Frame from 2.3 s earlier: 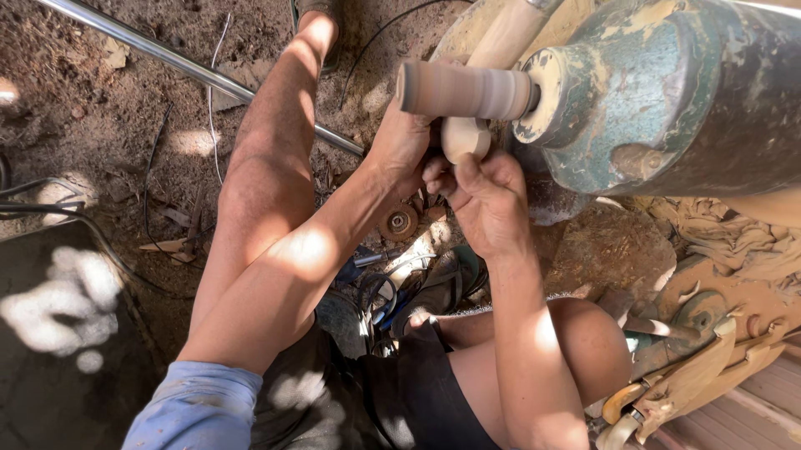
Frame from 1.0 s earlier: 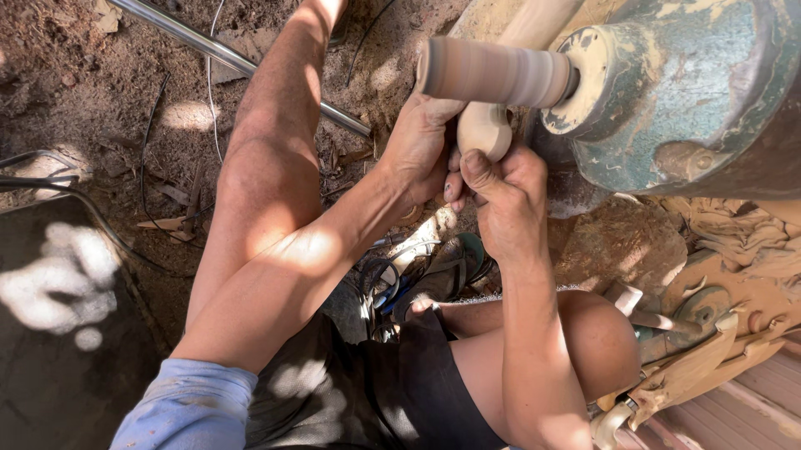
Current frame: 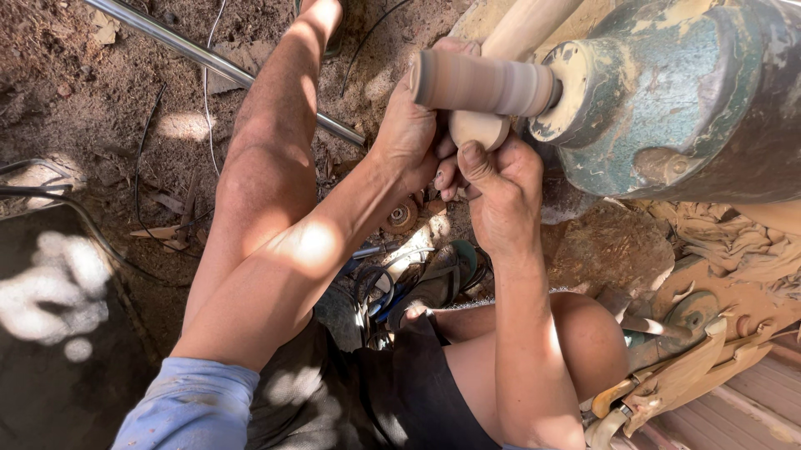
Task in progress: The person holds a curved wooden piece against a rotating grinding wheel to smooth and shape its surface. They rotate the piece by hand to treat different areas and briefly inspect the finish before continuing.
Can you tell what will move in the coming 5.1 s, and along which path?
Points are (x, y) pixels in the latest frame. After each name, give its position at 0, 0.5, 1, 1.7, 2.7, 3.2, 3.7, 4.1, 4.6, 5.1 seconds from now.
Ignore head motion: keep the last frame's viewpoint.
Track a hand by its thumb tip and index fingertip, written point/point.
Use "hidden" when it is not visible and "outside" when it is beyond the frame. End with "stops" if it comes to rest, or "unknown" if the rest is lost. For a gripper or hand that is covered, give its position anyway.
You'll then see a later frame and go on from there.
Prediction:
curved wooden handle with metal ferrule: (513, 42) (517, 36) (495, 34) (505, 35) (506, 54) (510, 53) (510, 98) (499, 126) (473, 209) (516, 282)
left hand: (455, 54)/(476, 56) (464, 34)/(482, 46) (464, 94)/(471, 94) (485, 65)/(500, 51) (485, 101)/(499, 128) (486, 92)/(498, 117) (493, 102)/(509, 120) (481, 144)/(503, 122) (391, 190)/(407, 174) (484, 330)/(496, 289)
right hand: (473, 143)/(453, 139) (467, 136)/(450, 133) (518, 133)/(473, 125) (529, 122)/(491, 113) (521, 159)/(488, 151) (523, 152)/(490, 140) (523, 172)/(487, 154) (510, 202)/(479, 185) (539, 255)/(520, 211) (661, 259)/(588, 214)

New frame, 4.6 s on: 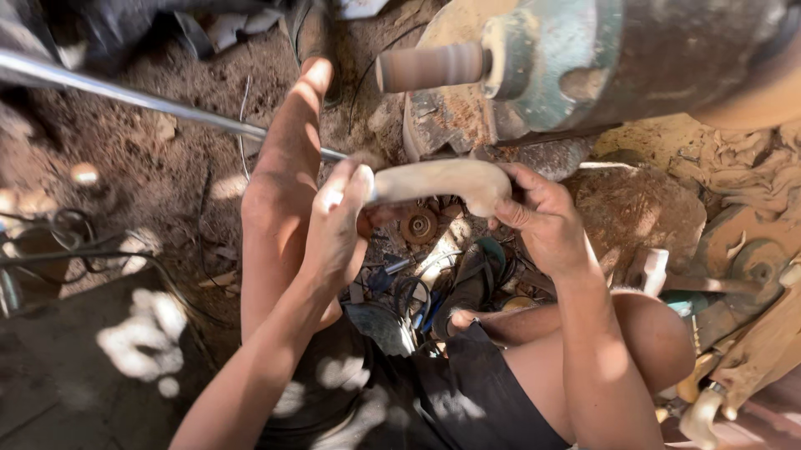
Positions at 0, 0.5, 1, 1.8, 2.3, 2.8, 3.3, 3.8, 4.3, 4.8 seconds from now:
curved wooden handle with metal ferrule: (437, 177) (473, 218) (492, 225) (477, 248) (464, 267) (394, 245) (411, 234) (430, 220) stops
left hand: (366, 174)/(381, 165) (454, 261)/(466, 234) (484, 284)/(476, 239) (451, 268)/(455, 241) (448, 287)/(453, 258) (417, 259)/(405, 235) (406, 239)/(408, 218) (430, 254)/(421, 207) (433, 253)/(421, 206) (434, 261)/(421, 211)
right hand: (498, 200)/(480, 173) (578, 164)/(520, 151) (537, 239)/(520, 173) (488, 300)/(488, 246) (480, 323)/(468, 279) (504, 218)/(522, 185) (530, 126)/(542, 114) (529, 119)/(565, 94) (520, 118)/(571, 88) (523, 127)/(568, 96)

